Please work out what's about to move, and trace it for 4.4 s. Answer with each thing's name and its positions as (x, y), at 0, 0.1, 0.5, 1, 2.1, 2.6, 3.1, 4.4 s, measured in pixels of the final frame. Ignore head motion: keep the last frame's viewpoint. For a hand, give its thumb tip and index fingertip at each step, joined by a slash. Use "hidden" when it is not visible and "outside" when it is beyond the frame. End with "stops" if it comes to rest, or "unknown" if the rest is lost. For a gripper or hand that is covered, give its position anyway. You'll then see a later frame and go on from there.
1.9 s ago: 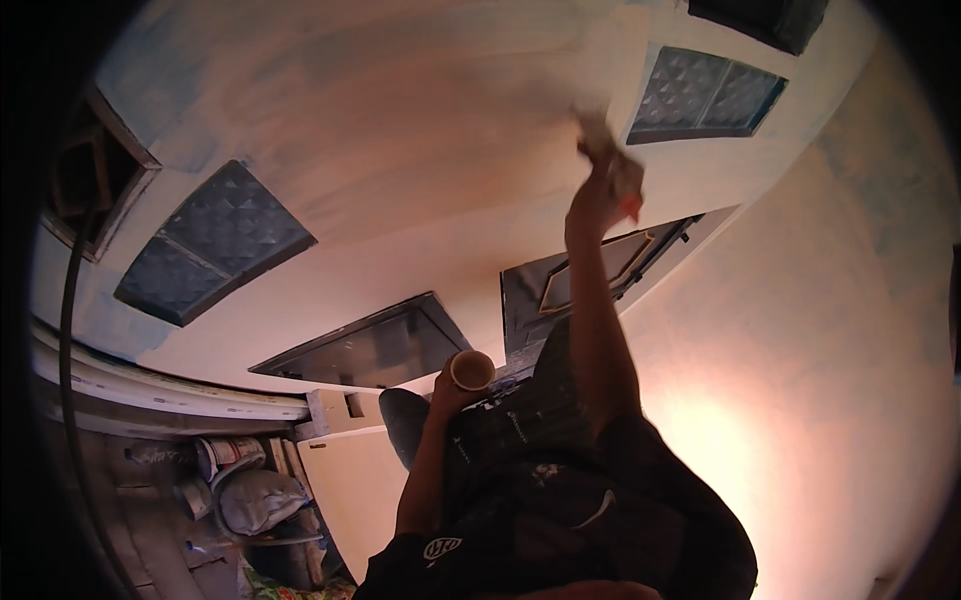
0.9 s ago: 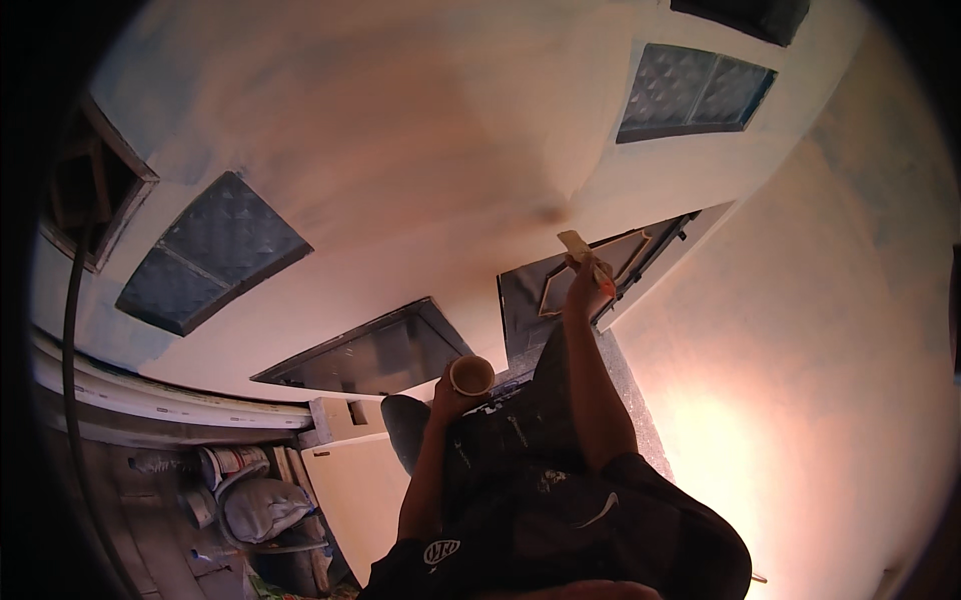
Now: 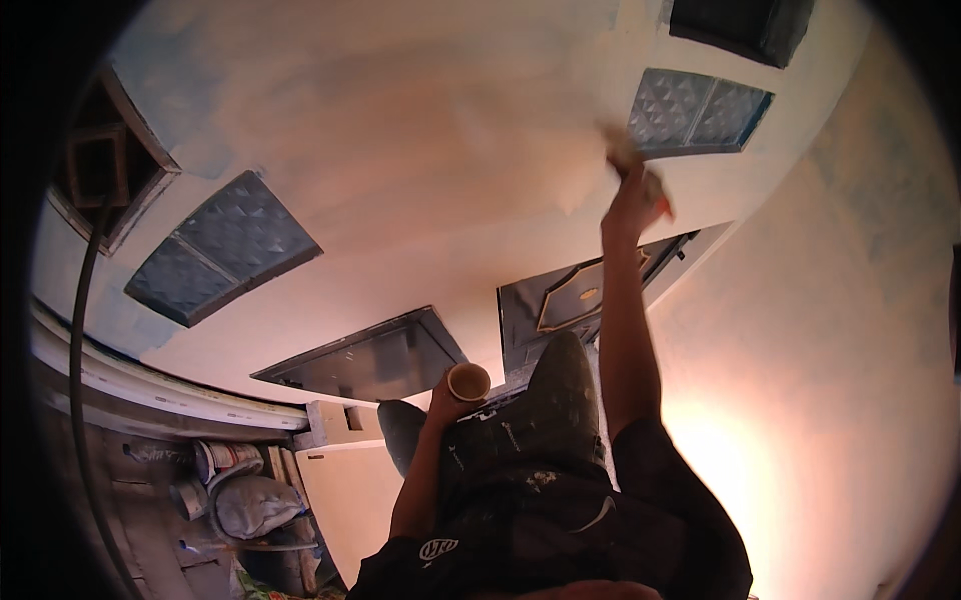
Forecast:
paintbrush with orange-tipped handle: (637, 169) (604, 223) (640, 122) (643, 133) (586, 231) (588, 250) (590, 267) (566, 250)
right hand: (636, 156)/(632, 153) (612, 217)/(606, 217) (648, 110)/(638, 112) (641, 116)/(628, 111) (591, 227)/(589, 229) unknown

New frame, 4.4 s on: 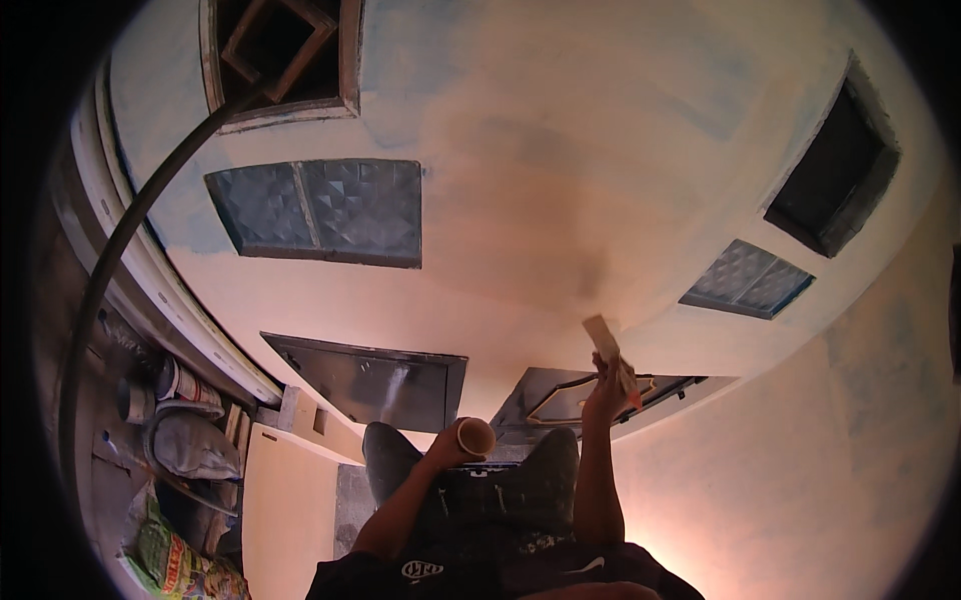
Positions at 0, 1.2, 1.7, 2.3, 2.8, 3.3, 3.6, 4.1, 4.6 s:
paintbrush with orange-tipped handle: (614, 358) (721, 229) (572, 141) (660, 195) (731, 239) (709, 272) (615, 232) (728, 269) (529, 181)
right hand: (614, 357)/(611, 353) (714, 217)/(720, 215) (549, 125)/(561, 122) (649, 180)/(657, 175) (717, 227)/(722, 220) (703, 261)/(710, 261) (603, 217)/(614, 219) (723, 263)/(730, 262) (510, 168)/(518, 151)

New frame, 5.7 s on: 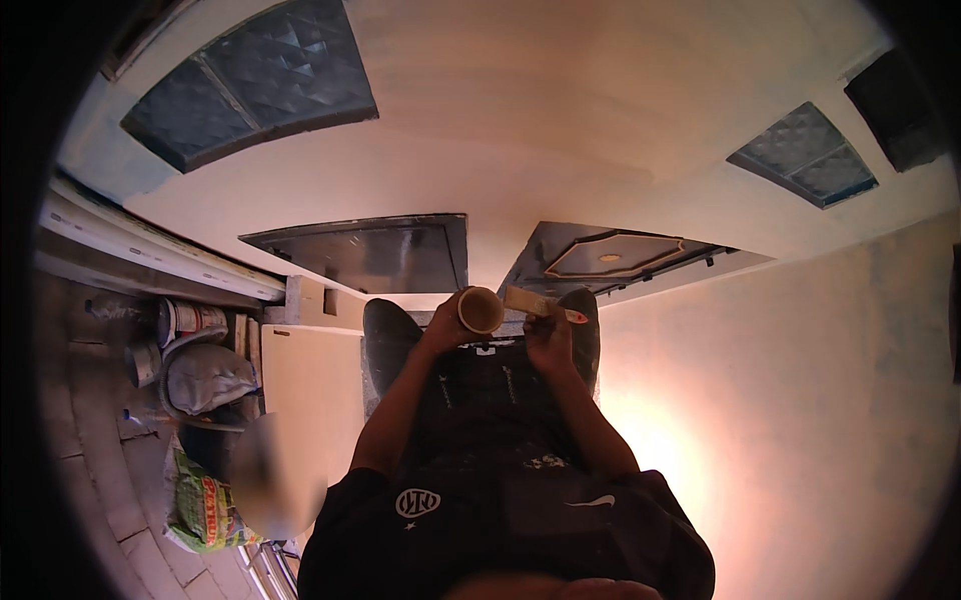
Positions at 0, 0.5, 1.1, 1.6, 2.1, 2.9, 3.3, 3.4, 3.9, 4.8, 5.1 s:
paintbrush with orange-tipped handle: (544, 306) (545, 298) (529, 312) (500, 329) (496, 331) (530, 304) (537, 301) (538, 302) (535, 308) (525, 314) (526, 312)
small paint cup: (480, 310) (481, 311) (484, 315) (492, 327) (492, 329) (486, 318) stops
left hand: (491, 337)/(481, 291) (491, 335)/(481, 290) (494, 341)/(487, 295) (495, 350)/(494, 305) (494, 353)/(495, 302) (495, 345)/(490, 296) stops
right hand: (551, 302)/(546, 303) (548, 298)/(542, 295) (519, 316)/(524, 305) (500, 332)/(492, 327) (495, 335)/(494, 330) (524, 309)/(528, 296) (534, 302)/(534, 296) (534, 301)/(533, 297) (524, 305)/(526, 305) (516, 314)/(517, 314) (518, 311)/(519, 313)

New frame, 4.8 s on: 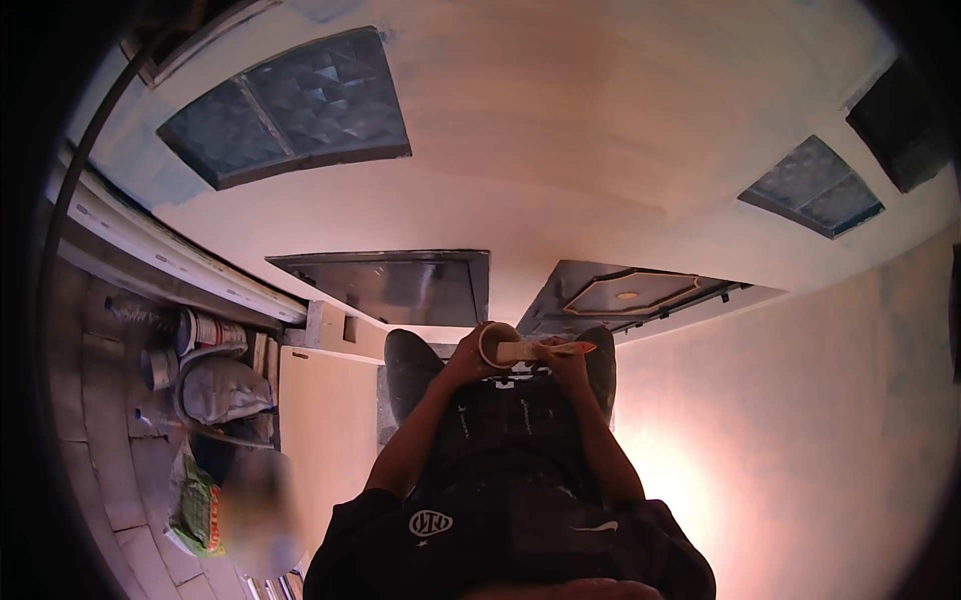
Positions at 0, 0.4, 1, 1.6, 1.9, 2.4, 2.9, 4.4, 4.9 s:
paintbrush with orange-tipped handle: (544, 349) (545, 348) (547, 348) (550, 345) (572, 321) (557, 116) (738, 163) (787, 210) (459, 106)
right hand: (535, 349)/(536, 349) (537, 346)/(538, 348) (541, 346)/(541, 348) (546, 341)/(544, 344) (569, 322)/(568, 318) (505, 101)/(518, 92) (720, 145)/(721, 136) (782, 196)/(781, 200) (437, 94)/(461, 95)

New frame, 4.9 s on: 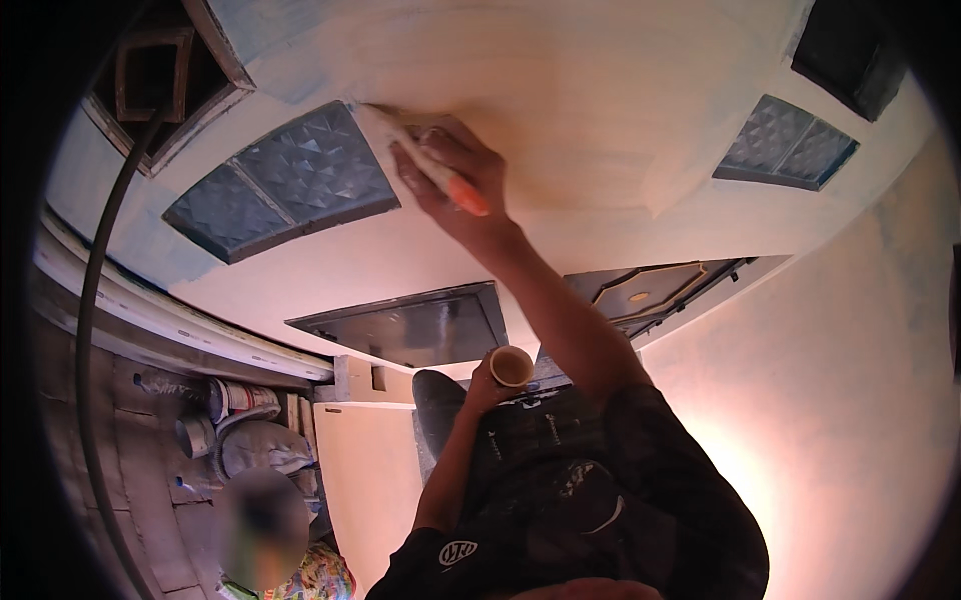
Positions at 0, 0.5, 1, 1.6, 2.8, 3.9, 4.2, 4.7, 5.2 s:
paintbrush with orange-tipped handle: (426, 160) (761, 190) (422, 193) (759, 205) (691, 203) (704, 203) (460, 220) (706, 201) (573, 211)
right hand: (406, 153)/(425, 150) (748, 174)/(754, 173) (408, 182)/(424, 180) (750, 188)/(752, 195) (678, 192)/(680, 192) (692, 192)/(698, 192) (442, 210)/(444, 194) (696, 187)/(699, 184) (551, 196)/(558, 190)

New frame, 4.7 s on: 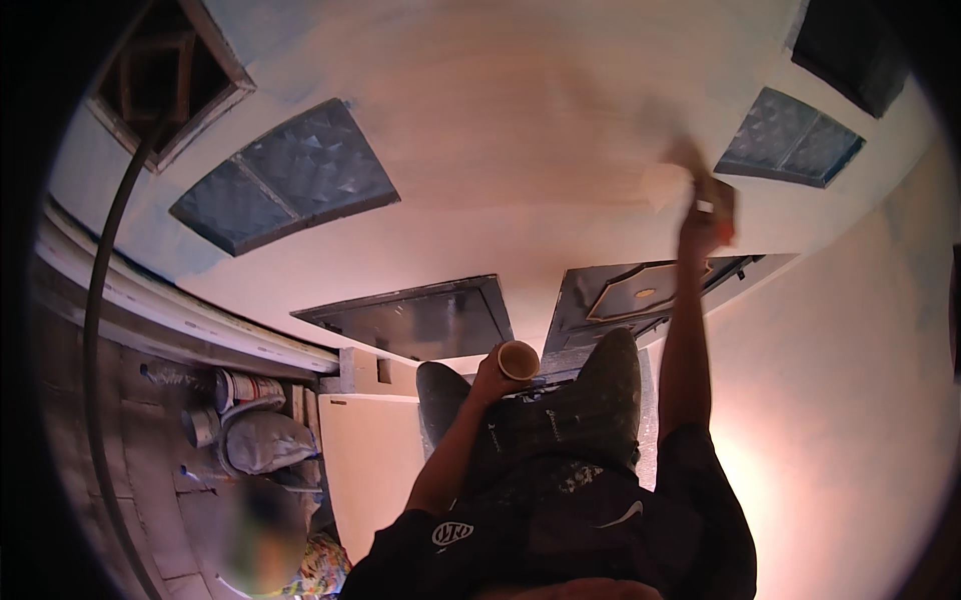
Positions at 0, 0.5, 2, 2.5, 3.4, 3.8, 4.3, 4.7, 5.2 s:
paintbrush with orange-tipped handle: (706, 195) (570, 203) (473, 221) (724, 231) (634, 217) (639, 219) (451, 224) (689, 235) (436, 250)
right hand: (696, 181)/(699, 177) (548, 188)/(555, 183) (455, 215)/(461, 210) (712, 219)/(717, 219) (620, 207)/(624, 199) (626, 210)/(632, 205) (433, 222)/(440, 216) (681, 225)/(684, 224) (423, 246)/(426, 233)

